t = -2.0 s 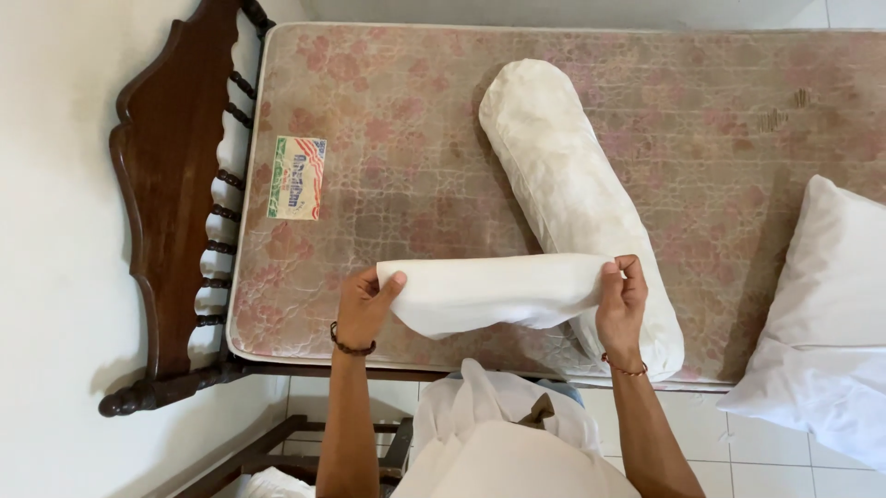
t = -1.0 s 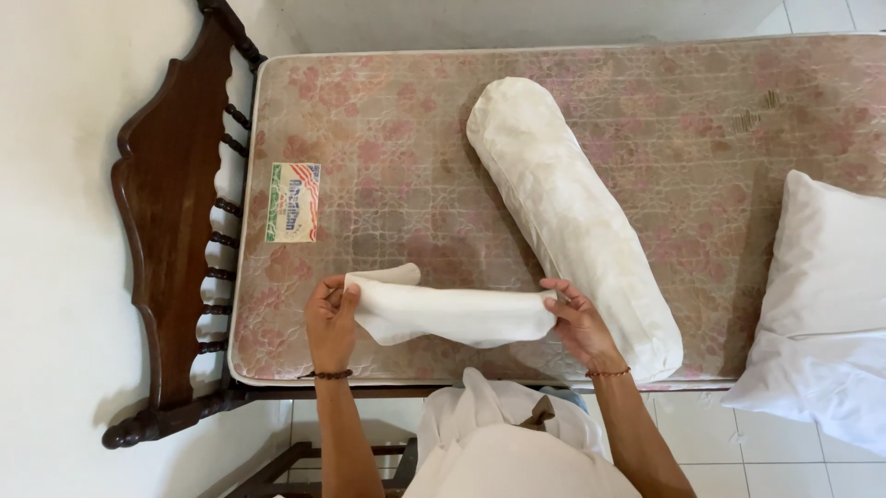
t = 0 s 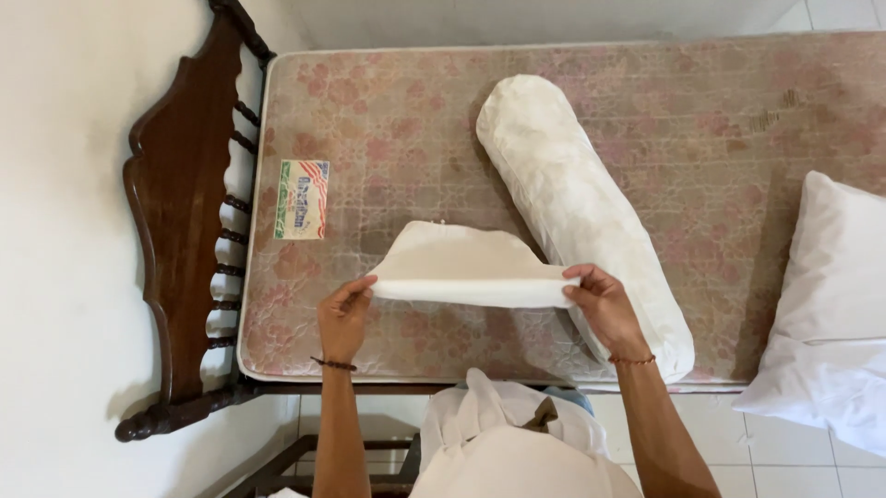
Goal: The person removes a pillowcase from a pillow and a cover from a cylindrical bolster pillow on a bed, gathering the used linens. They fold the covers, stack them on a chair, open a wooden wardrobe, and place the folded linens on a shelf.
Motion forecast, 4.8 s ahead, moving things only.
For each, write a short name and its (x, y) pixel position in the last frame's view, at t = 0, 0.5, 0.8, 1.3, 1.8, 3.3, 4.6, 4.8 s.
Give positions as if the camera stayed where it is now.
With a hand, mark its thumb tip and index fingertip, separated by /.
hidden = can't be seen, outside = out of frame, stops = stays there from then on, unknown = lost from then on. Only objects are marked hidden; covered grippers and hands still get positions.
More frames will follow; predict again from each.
cream bolster cover with drawstrings: (468, 270) (469, 283) (472, 241) (470, 322) (471, 295) (477, 368) outside outside
left hand: (369, 291)/(371, 278) (384, 245)/(380, 236) (383, 274)/(380, 266) (423, 399)/(420, 395) (408, 293)/(393, 276) (429, 437)/(436, 427) outside outside
right hand: (564, 295)/(562, 281) (569, 243)/(566, 233) (581, 251)/(576, 240) (559, 366)/(554, 361) (536, 266)/(534, 247) (521, 323)/(512, 327) outside outside

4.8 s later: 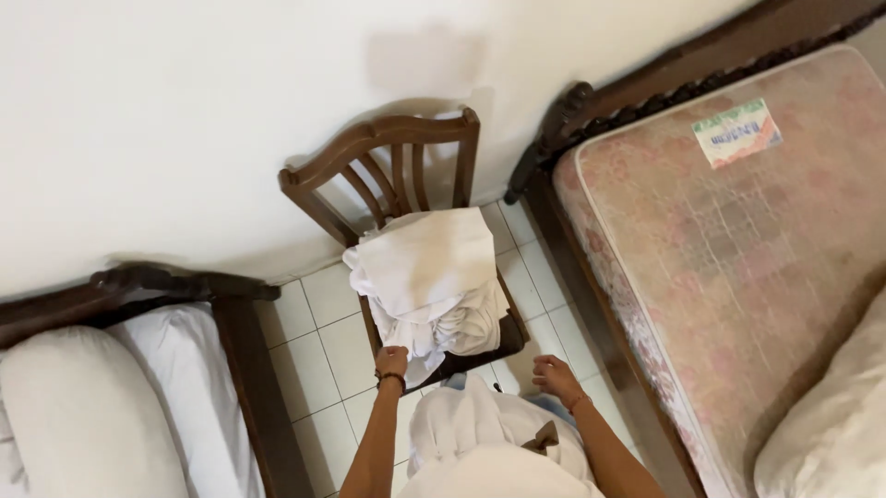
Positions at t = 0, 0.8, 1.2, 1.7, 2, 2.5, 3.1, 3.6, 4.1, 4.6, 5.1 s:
left hand: (404, 347)/(397, 348) (546, 381)/(549, 381) outside outside outside outside outside outside outside outside outside
right hand: (537, 365)/(533, 360) outside/(622, 492) outside outside outside outside outside outside outside outside outside

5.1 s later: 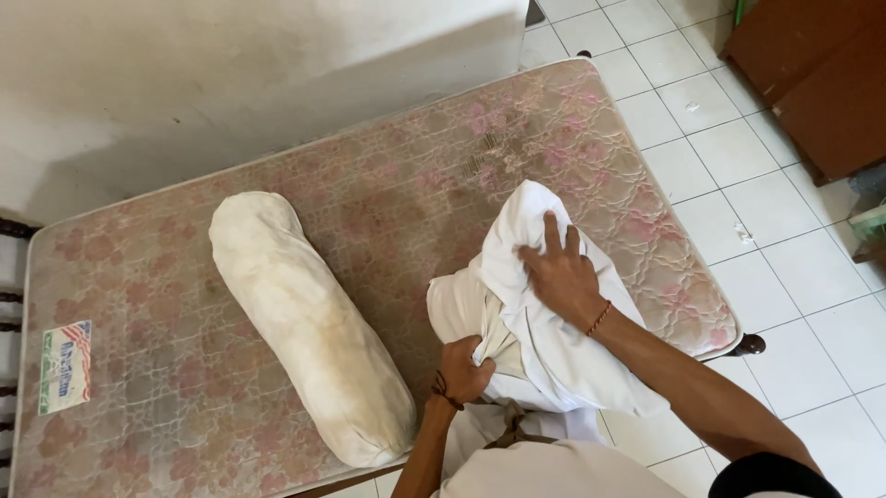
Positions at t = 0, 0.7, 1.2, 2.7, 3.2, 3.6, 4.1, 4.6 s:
white pillowcase: (554, 318) (583, 311) (550, 345) (544, 269) (498, 273) (482, 281) (529, 262) (497, 330)
cream rectangular pillow: (498, 325) (524, 303) (503, 359) (492, 325) (461, 313) (443, 310) (460, 301) (480, 243)
left hand: (487, 358)/(476, 357) (486, 365)/(479, 364) (505, 298)/(476, 272) (397, 305)/(407, 320) (553, 358)/(521, 309) (450, 296)/(447, 325) (506, 276)/(493, 295) (516, 337)/(511, 323)
right hand: (531, 278)/(521, 249) (564, 203)/(568, 192) (505, 260)/(516, 266) (624, 323)/(616, 312) (537, 322)/(534, 297) (520, 318)/(525, 306) (568, 341)/(557, 278) (532, 251)/(553, 227)

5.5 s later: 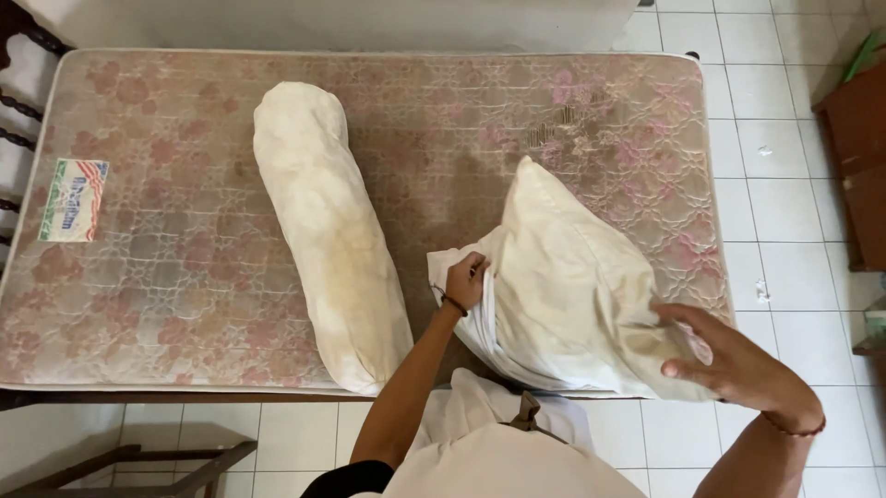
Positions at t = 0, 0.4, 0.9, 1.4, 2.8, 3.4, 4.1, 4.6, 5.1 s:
white pillowcase: (468, 297) (472, 280) (480, 273) (493, 298) (504, 296) (496, 279) (478, 305) (443, 351) (469, 353)
cream rectangular pillow: (574, 284) (617, 305) (605, 366) (614, 383) (587, 380) (634, 345) (641, 380) (673, 363) (709, 344)
left hand: (486, 258)/(483, 259) (500, 284)/(496, 287) (456, 293)/(457, 294) (507, 302)/(506, 287) (474, 335)/(474, 330) (485, 287)/(475, 269) (438, 271)/(437, 280) (405, 311)/(408, 318) (411, 306)/(414, 316)
right hand: (654, 365)/(656, 313) (562, 249)/(590, 234) (682, 362)/(705, 344) (637, 420)/(632, 385) (674, 334)/(681, 323) (641, 370)/(640, 359) (681, 462)/(691, 452) unknown

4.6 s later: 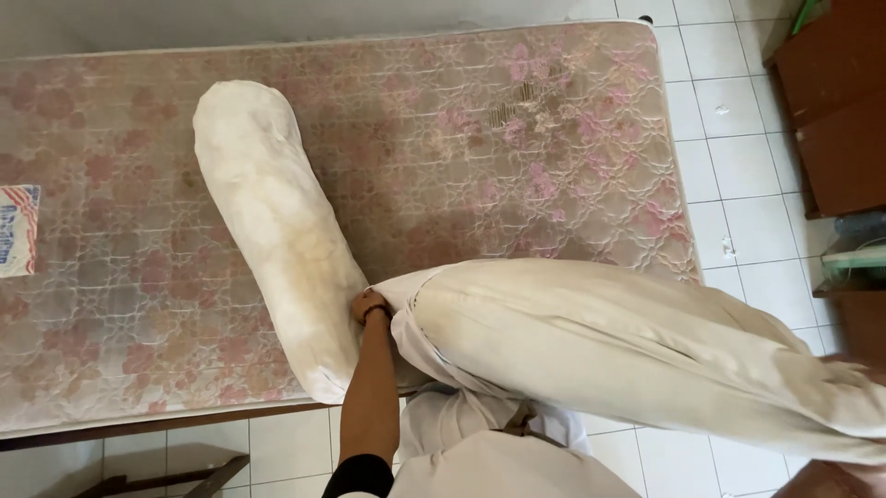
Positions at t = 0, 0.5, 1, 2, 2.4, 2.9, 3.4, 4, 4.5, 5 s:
white pillowcase: (408, 325) (434, 322) (457, 325) (444, 357) (448, 350) (431, 413) (501, 426) (380, 372) (405, 403) (430, 435)
cream rectangular pillow: (619, 295) (649, 277) (517, 196) (450, 239) stops
left hand: (365, 290)/(369, 297) (369, 283)/(374, 293) (399, 306)/(403, 323) (407, 322)/(399, 306) (384, 327)/(385, 318) (418, 365)/(428, 352) (439, 355)/(436, 340) (66, 348)/(64, 331) unknown

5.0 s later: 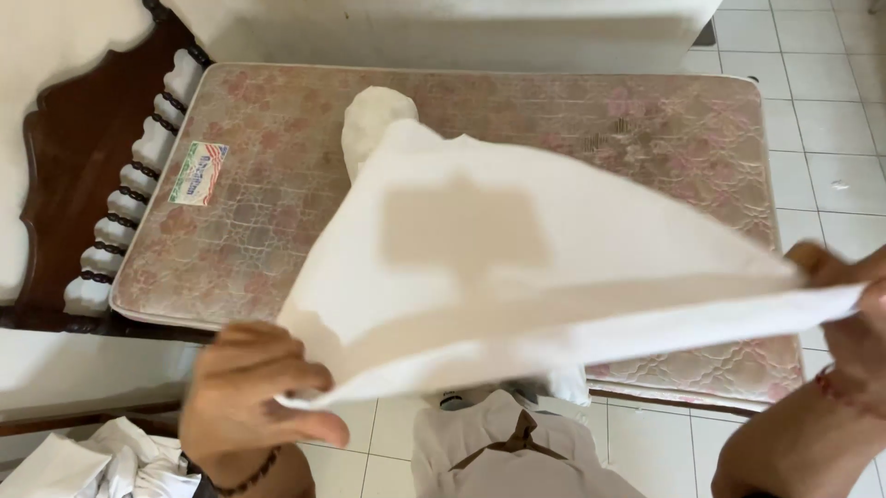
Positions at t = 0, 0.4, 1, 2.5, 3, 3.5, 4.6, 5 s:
white pillowcase: (512, 270) (496, 341) (478, 274) (404, 369) (321, 456) outside (34, 486) (34, 486)
left hand: (338, 433)/(323, 389) (369, 459)/(370, 457) (396, 264)/(365, 252) (330, 382)/(317, 394) outside/(323, 454) outside (144, 481)/(128, 481) (244, 471)/(250, 461)
right hand: (876, 316)/(856, 330) (711, 396)/(710, 398) (567, 241)/(586, 222) (477, 333)/(488, 344) (344, 458)/(336, 422) outside/(153, 478) (174, 469)/(179, 456) (272, 476)/(270, 462)

